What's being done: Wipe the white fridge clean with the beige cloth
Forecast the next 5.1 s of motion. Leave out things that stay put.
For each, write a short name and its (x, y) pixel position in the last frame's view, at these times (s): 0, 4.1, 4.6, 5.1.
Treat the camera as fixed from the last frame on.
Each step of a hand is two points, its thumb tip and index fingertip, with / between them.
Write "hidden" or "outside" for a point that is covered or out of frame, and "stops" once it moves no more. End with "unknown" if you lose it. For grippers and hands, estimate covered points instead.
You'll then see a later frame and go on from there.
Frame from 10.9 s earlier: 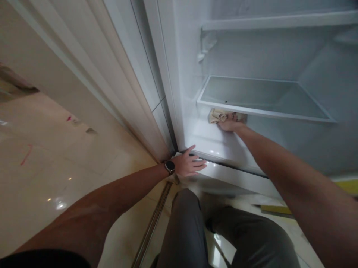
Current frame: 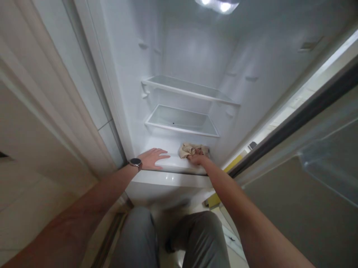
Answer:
beige patterned cloth: hidden (181, 130) (178, 135) (174, 144)

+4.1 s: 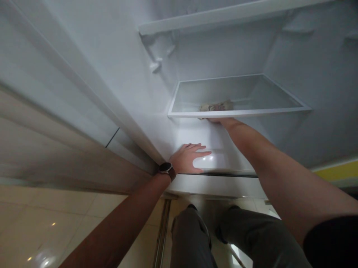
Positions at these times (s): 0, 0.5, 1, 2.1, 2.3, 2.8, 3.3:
beige patterned cloth: (216, 109) (213, 118) (212, 132) (228, 144) (216, 148) (216, 151) (216, 151)
left hand: (204, 172)/(211, 153) (203, 172)/(211, 153) (202, 170)/(209, 144) (203, 169)/(207, 141) (202, 168)/(206, 141) (202, 168)/(205, 152) (205, 154)/(202, 153)
right hand: (205, 114)/(211, 110) (205, 124)/(210, 118) (202, 143)/(204, 133) (216, 154)/(219, 143) (200, 163)/(203, 146) (248, 152)/(246, 148) (243, 153)/(240, 153)

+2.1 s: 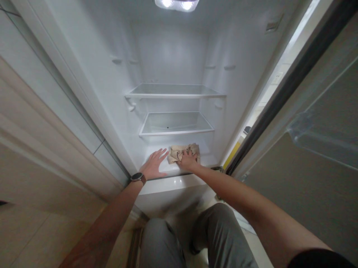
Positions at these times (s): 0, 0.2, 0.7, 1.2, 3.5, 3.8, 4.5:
beige patterned cloth: (184, 153) (176, 157) (176, 159) (176, 159) (160, 131) (160, 132) (166, 146)
left hand: (167, 174)/(169, 152) (167, 173)/(168, 152) (167, 173)/(168, 161) (167, 162)/(166, 162) (167, 134)/(165, 128) (167, 132)/(161, 131) (172, 150)/(168, 146)
right hand: (177, 161)/(179, 154) (165, 169)/(167, 157) (195, 157)/(195, 155) (193, 158)/(192, 159) (183, 172)/(175, 166) stops

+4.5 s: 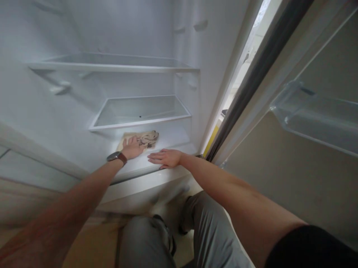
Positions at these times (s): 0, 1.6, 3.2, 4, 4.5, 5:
beige patterned cloth: (139, 140) (145, 130) hidden (170, 137) (171, 132) hidden
left hand: (145, 144)/(141, 139) (157, 131)/(152, 126) unknown
right hand: (159, 169)/(149, 162) (157, 168)/(148, 162) (157, 167)/(149, 163) (158, 169)/(154, 163) (159, 169)/(159, 165) (159, 169)/(157, 165)

